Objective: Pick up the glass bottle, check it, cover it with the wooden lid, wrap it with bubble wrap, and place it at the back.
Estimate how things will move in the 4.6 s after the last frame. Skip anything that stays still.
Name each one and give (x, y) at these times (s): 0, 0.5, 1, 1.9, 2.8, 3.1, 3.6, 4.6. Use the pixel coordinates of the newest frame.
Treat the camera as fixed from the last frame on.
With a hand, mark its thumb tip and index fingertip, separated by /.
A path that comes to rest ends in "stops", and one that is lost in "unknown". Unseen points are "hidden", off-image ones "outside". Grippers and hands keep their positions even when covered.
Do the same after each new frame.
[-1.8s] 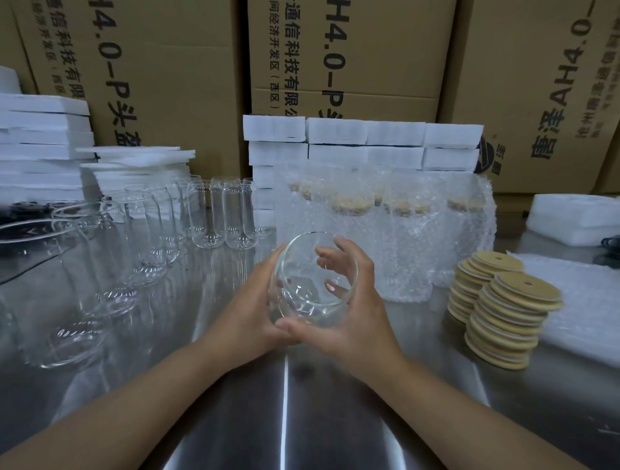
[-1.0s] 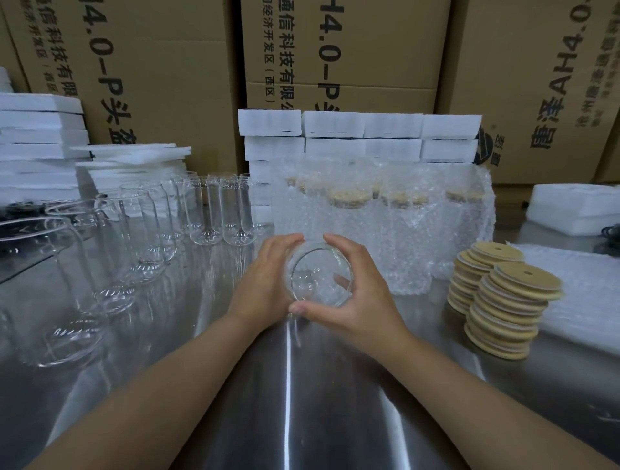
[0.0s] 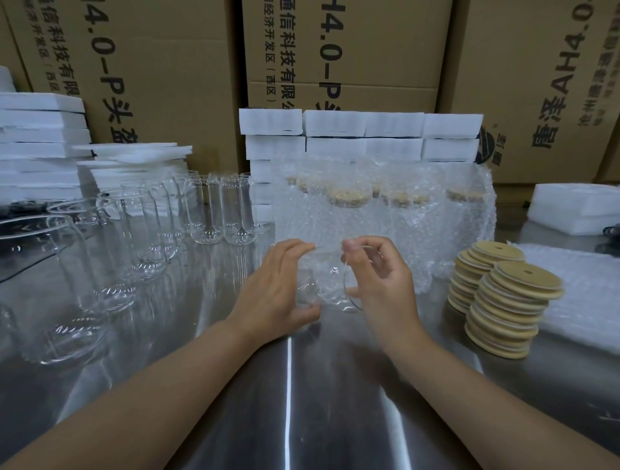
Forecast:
clear glass bottle: (332, 277) (321, 266) (327, 274) (325, 265) (301, 261) (314, 258) (324, 266) (318, 267)
left hand: (316, 310)/(310, 245) (317, 304)/(297, 241) (315, 308)/(301, 245) (327, 311)/(315, 244) (272, 227)/(331, 250) (285, 233)/(343, 254) (307, 236)/(353, 273) (310, 240)/(354, 281)
right hand: (338, 238)/(347, 249) (359, 232)/(335, 234) (328, 257)/(337, 245) (363, 229)/(342, 232) (298, 285)/(321, 232) (297, 279)/(333, 224) (314, 276)/(346, 238) (350, 241)/(345, 237)

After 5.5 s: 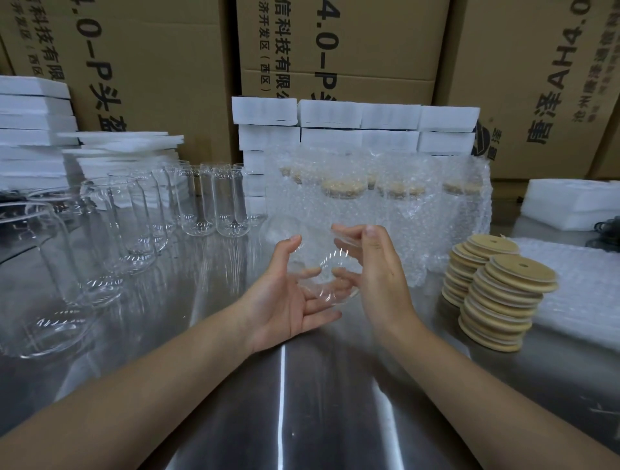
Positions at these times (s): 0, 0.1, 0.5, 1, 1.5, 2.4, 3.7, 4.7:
clear glass bottle: (310, 260) (309, 266) (312, 251) (327, 260) (337, 271) (339, 266) (344, 268) (318, 261)
left hand: (304, 237)/(331, 268) (316, 236)/(332, 263) (316, 236)/(317, 240) (313, 259)/(317, 235) (322, 255)/(330, 245) (336, 249)/(323, 232) (351, 256)/(325, 220) (341, 264)/(307, 223)
right hand: (363, 225)/(340, 232) (342, 232)/(336, 239) (317, 245)/(333, 210) (346, 233)/(350, 198) (344, 223)/(340, 217) (353, 228)/(363, 203) (369, 227)/(368, 211) (439, 197)/(468, 177)

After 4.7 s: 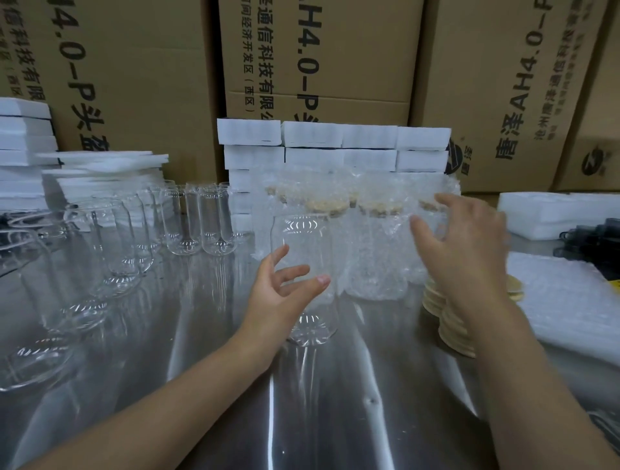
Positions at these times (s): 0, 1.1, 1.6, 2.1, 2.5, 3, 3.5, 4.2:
clear glass bottle: (304, 279) (316, 283) (343, 292) (338, 291) (340, 291) (329, 291) (325, 287) (283, 263)
round wooden lid: (510, 284) (411, 234) (381, 247) (358, 245) (358, 241) (343, 235) (336, 231) (281, 203)
bubble wrap bag: (560, 300) (560, 300) (560, 300) (560, 300) (560, 300) (564, 293) (519, 242) (371, 303)
left hand: (326, 282)/(293, 242) (351, 311)/(313, 244) (367, 338)/(338, 252) (365, 333)/(336, 251) (360, 327)/(327, 250) (349, 316)/(306, 241) (350, 312)/(298, 237) (312, 275)/(262, 222)
right hand: (415, 216)/(440, 196) (386, 217)/(424, 217) (363, 237)/(398, 242) (367, 235)/(349, 221) (384, 213)/(362, 207) (506, 279)/(536, 279) (511, 181)/(512, 192) (318, 295)/(344, 309)

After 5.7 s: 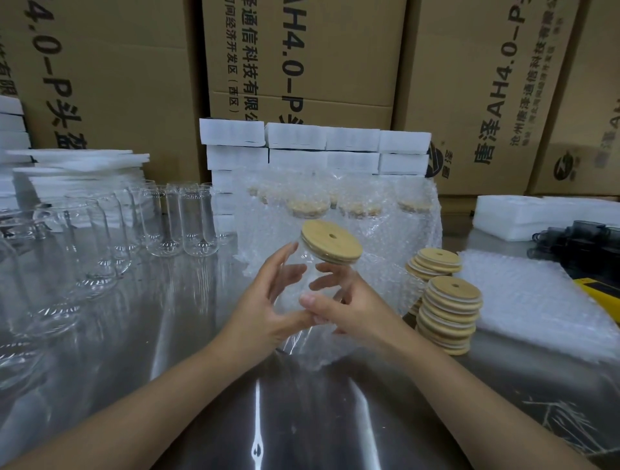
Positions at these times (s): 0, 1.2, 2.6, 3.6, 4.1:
clear glass bottle: (315, 293) (343, 264) (287, 291) (307, 290) (202, 249)
round wooden lid: (330, 241) (378, 217) (267, 220) (309, 229) (194, 199)
bubble wrap bag: (354, 305) (346, 302) (302, 339) (311, 281) (200, 239)
left hand: (329, 318)/(301, 246) (286, 292)/(294, 275) (276, 259)/(220, 207) (342, 317)/(289, 243) (237, 236)/(165, 212)
right hand: (304, 294)/(310, 268) (332, 261)/(356, 240) (275, 344)/(295, 267) (341, 254)/(340, 222) (311, 276)/(309, 268)

